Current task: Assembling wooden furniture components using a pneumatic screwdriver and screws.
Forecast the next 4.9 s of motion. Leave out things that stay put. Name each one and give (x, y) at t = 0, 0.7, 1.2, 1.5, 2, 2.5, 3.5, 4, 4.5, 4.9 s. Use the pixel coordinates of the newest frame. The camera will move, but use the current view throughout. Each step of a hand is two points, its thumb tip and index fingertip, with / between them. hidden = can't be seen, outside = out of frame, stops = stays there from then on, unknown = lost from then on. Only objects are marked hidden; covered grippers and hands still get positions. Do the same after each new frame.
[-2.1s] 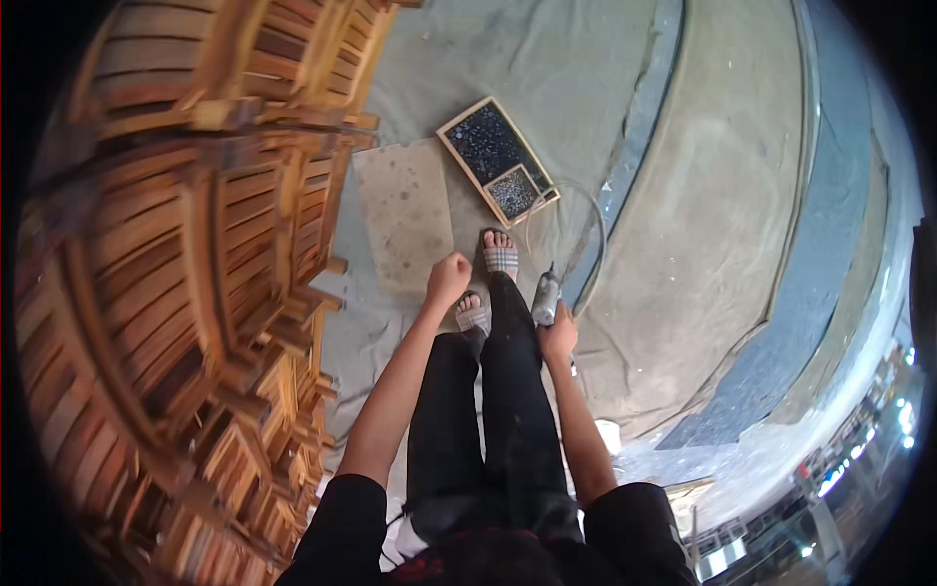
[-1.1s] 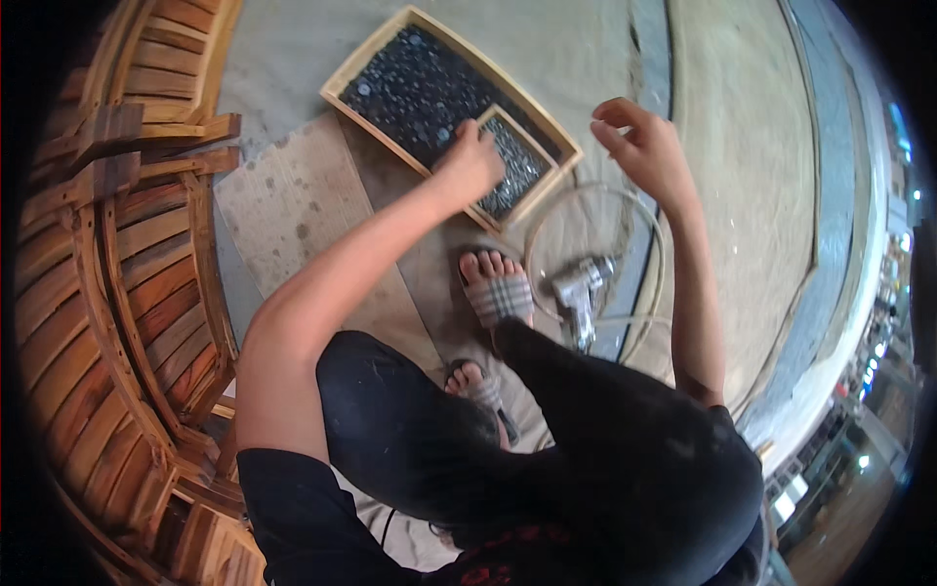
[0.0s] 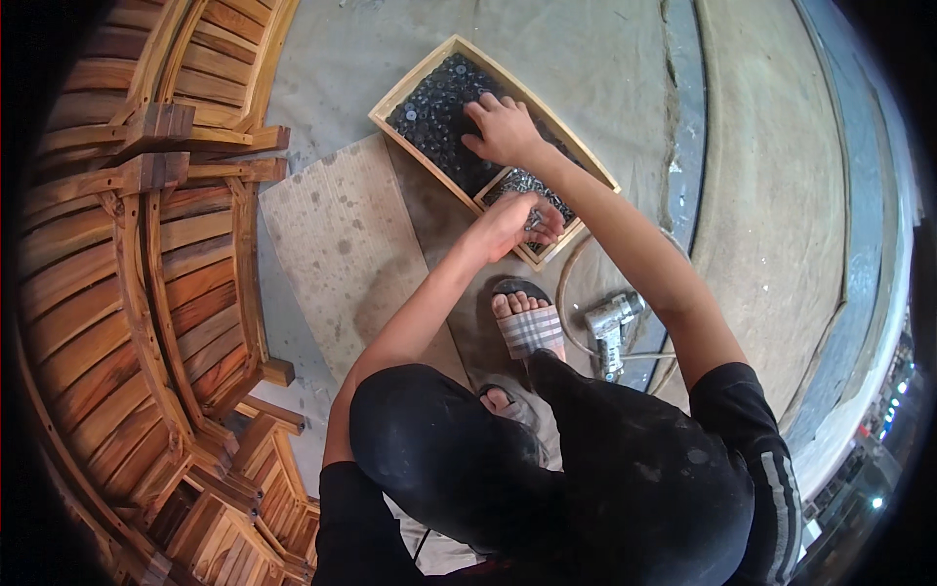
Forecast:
handful of black plastic caps and screws: hidden (492, 108) (528, 157) (532, 174) (526, 187) (517, 197) (520, 191) (524, 200) (522, 204) (546, 202)
left hand: (537, 200)/(551, 219) (535, 177)/(553, 183) (517, 141)/(535, 137) (529, 157)/(531, 156) (526, 153)/(539, 153) (525, 161)/(524, 180) (517, 162)/(532, 168) (523, 172)/(537, 173) (521, 174)/(535, 177) (547, 173)/(559, 193)
right hand: (469, 136)/(473, 114) (485, 91)/(495, 113) (527, 111)/(520, 130) (544, 122)/(539, 139) (543, 120)/(541, 137) (563, 152)/(562, 142) (556, 223)/(559, 212) (560, 205)/(556, 187) (573, 188)/(571, 171) (589, 179)/(563, 199)

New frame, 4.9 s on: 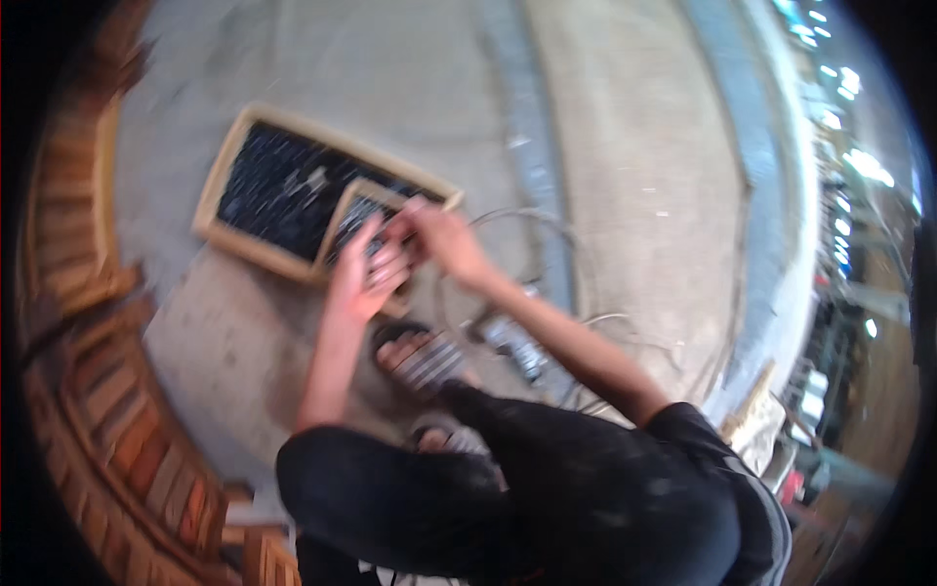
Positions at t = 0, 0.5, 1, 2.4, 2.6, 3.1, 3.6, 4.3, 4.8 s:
wooden two-compartment hardware tray: (322, 202) (322, 202) (322, 202) (322, 202) (322, 202) (322, 202) (322, 202) (313, 209) (306, 186)
handful of black plastic caps and screws: (375, 249) (360, 271) (352, 267) (339, 295) (334, 294) (323, 296) (333, 341) (315, 486) (349, 556)
left hand: (366, 219)/(383, 235) (357, 233)/(376, 238) (349, 229)/(348, 253) (331, 257)/(335, 277) (325, 258)/(328, 278) (309, 266)/(314, 272) (323, 309)/(336, 316) (304, 464)/(316, 461) (340, 538)/(352, 538)
right hand: (408, 206)/(392, 236) (389, 228)/(384, 228) (459, 257)/(456, 252) (382, 294)/(382, 306) (387, 280)/(386, 288) (393, 311)/(397, 301) (473, 275)/(478, 275) (397, 258)/(401, 272) (407, 171)/(410, 191)

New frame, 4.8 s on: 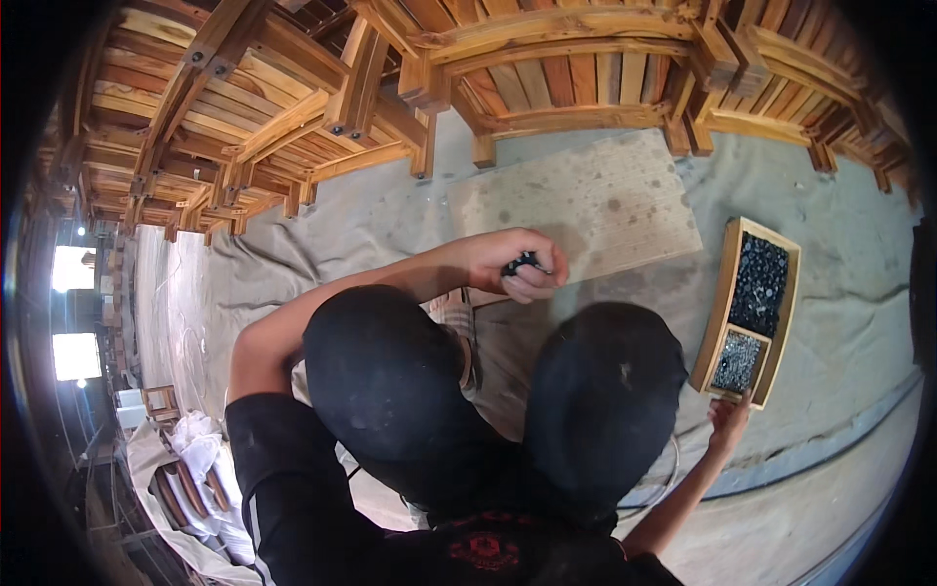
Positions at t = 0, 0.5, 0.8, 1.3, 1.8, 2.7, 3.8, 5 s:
silver pneumatic screwdriver with air hose: hidden hidden hidden hidden hidden hidden (525, 282) (498, 259)
handful of black plastic caps and screws: (520, 264) (537, 260) (483, 272) (549, 242) (527, 214) (533, 237) (462, 207) (474, 213)
left hand: (552, 267)/(558, 283) (561, 258)/(573, 280) (502, 261)/(521, 276) (579, 224)/(596, 237) (554, 196)/(565, 203) (553, 221)/(564, 231) (470, 187)/(482, 190) (491, 194)/(492, 206)
right hand: (750, 392)/(730, 393) (622, 264)/(638, 241) (568, 288)/(590, 248) (577, 321)/(594, 302) (610, 467)/(631, 474) (585, 397)/(609, 399) (559, 309)/(545, 275) (529, 281)/(522, 257)

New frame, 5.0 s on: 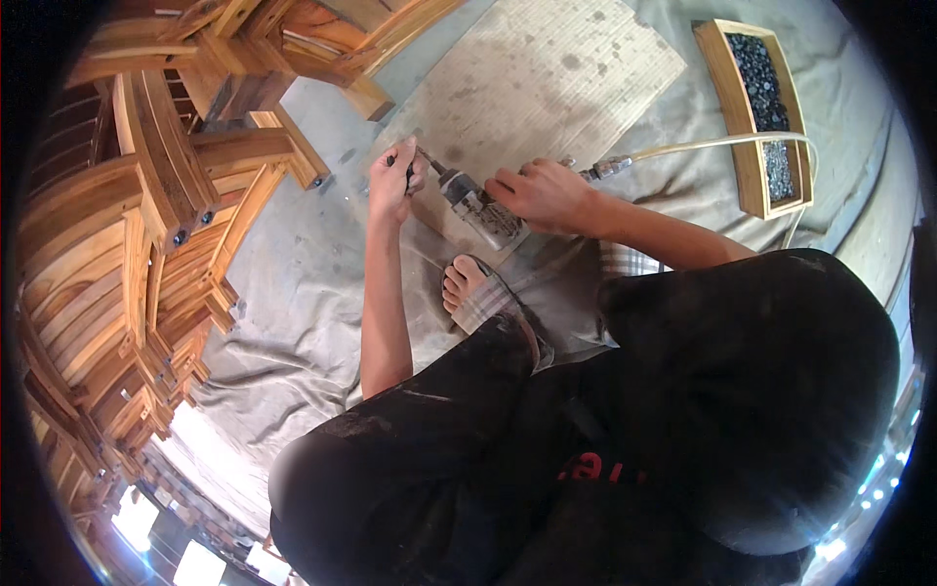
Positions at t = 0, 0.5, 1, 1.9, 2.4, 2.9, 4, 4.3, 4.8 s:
silver pneumatic screwdriver with air hose: (482, 211) (478, 208) (486, 203) (482, 221) (490, 212) (517, 215) (485, 204) (464, 204) (493, 199)
handful of black plastic caps and screws: (406, 174) (399, 165) (401, 147) (402, 188) (410, 174) (495, 167) (412, 205) (403, 215) (433, 200)
left hand: (409, 139)/(419, 151) (413, 135)/(419, 150) (431, 144)/(424, 159) (408, 146)/(421, 164) (413, 144)/(423, 158) (526, 147)/(528, 153) (396, 173)/(419, 170) (416, 185)/(427, 159) (421, 170)/(441, 163)
right hand: (529, 208)/(503, 186) (518, 207)/(496, 187) (523, 200)/(505, 187) (531, 224)/(500, 202) (539, 223)/(513, 201) (530, 136)/(510, 153) (532, 215)/(517, 185) (524, 222)/(505, 189) (528, 222)/(508, 186)

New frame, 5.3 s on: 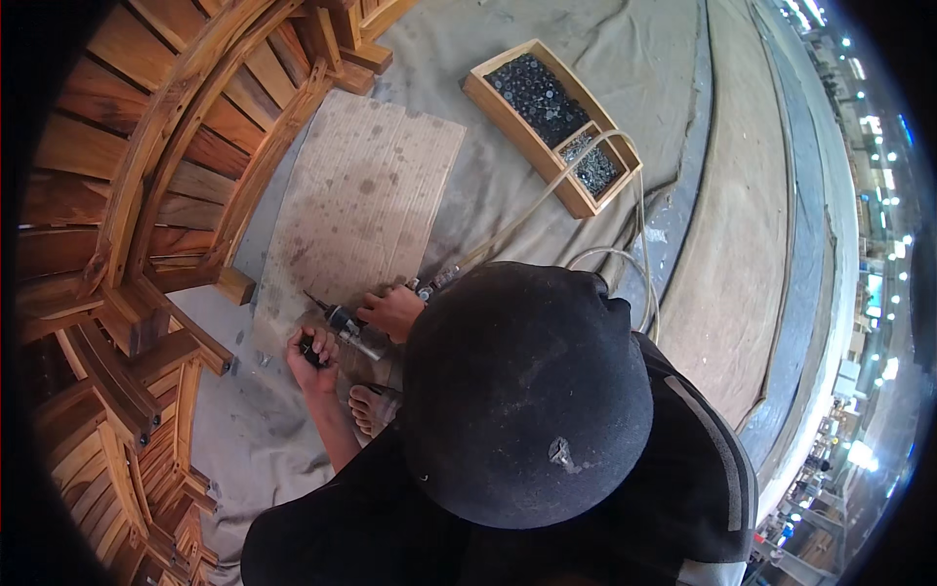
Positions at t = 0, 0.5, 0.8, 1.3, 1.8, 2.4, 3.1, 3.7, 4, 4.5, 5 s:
silver pneumatic screwdriver with air hose: (353, 328) (360, 326) (347, 329) (379, 331) (338, 333) (353, 327) (346, 324) (355, 331) stops
handful of black plastic caps and screws: (310, 352) (323, 351) (308, 355) (329, 354) (283, 320) (284, 313) (310, 347) (304, 342) stops
left hand: (297, 329)/(307, 332) (302, 328)/(316, 321) (297, 330)/(315, 329) (310, 322)/(324, 323) (263, 283)/(283, 290) (282, 286)/(302, 292) (282, 321)/(299, 311) (286, 325)/(301, 318) (283, 331)/(295, 323) (282, 331)/(291, 314) (277, 324)/(291, 311)
right hand: (389, 329)/(365, 315) (394, 328)/(367, 314) (391, 330)/(362, 314) (417, 318)/(384, 308) (385, 306)/(347, 304) (394, 304)/(362, 301) (391, 309)/(353, 301) (397, 312)/(361, 307) (404, 316)/(364, 309) stops

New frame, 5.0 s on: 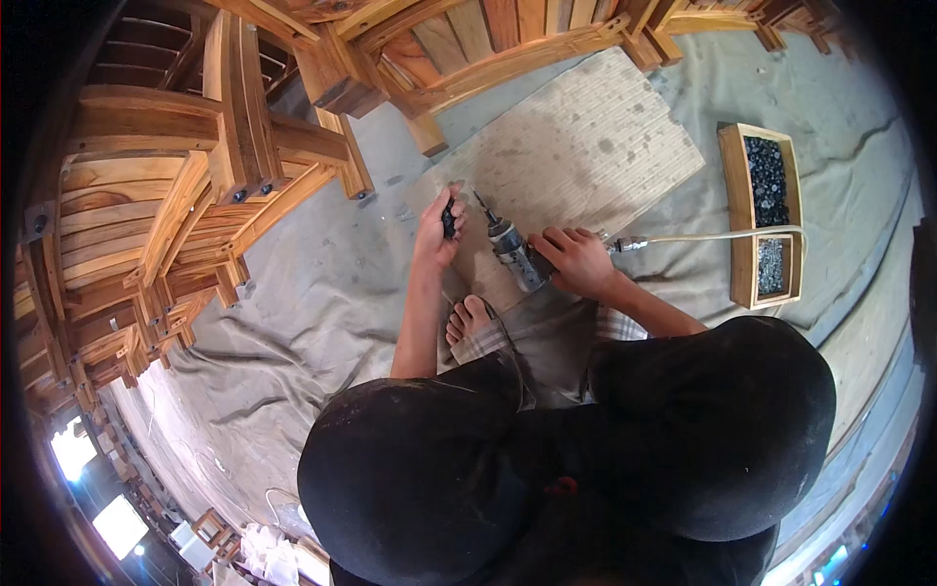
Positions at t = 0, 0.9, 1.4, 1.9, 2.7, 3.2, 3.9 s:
silver pneumatic screwdriver with air hose: (515, 253) (516, 261) (517, 264) (520, 265) (518, 271) stops
left hand: (443, 189)/(462, 188) (457, 195)/(470, 194) (452, 189)/(472, 189) (450, 189)/(460, 198) (459, 188)/(464, 203) (469, 192)/(468, 206) (477, 202)/(472, 212)
right hand: (560, 270)/(535, 239) (559, 273)/(537, 248) (559, 274)/(537, 249) (560, 275)/(537, 251) (561, 279)/(535, 254) (562, 279)/(536, 255) (567, 282)/(541, 260)

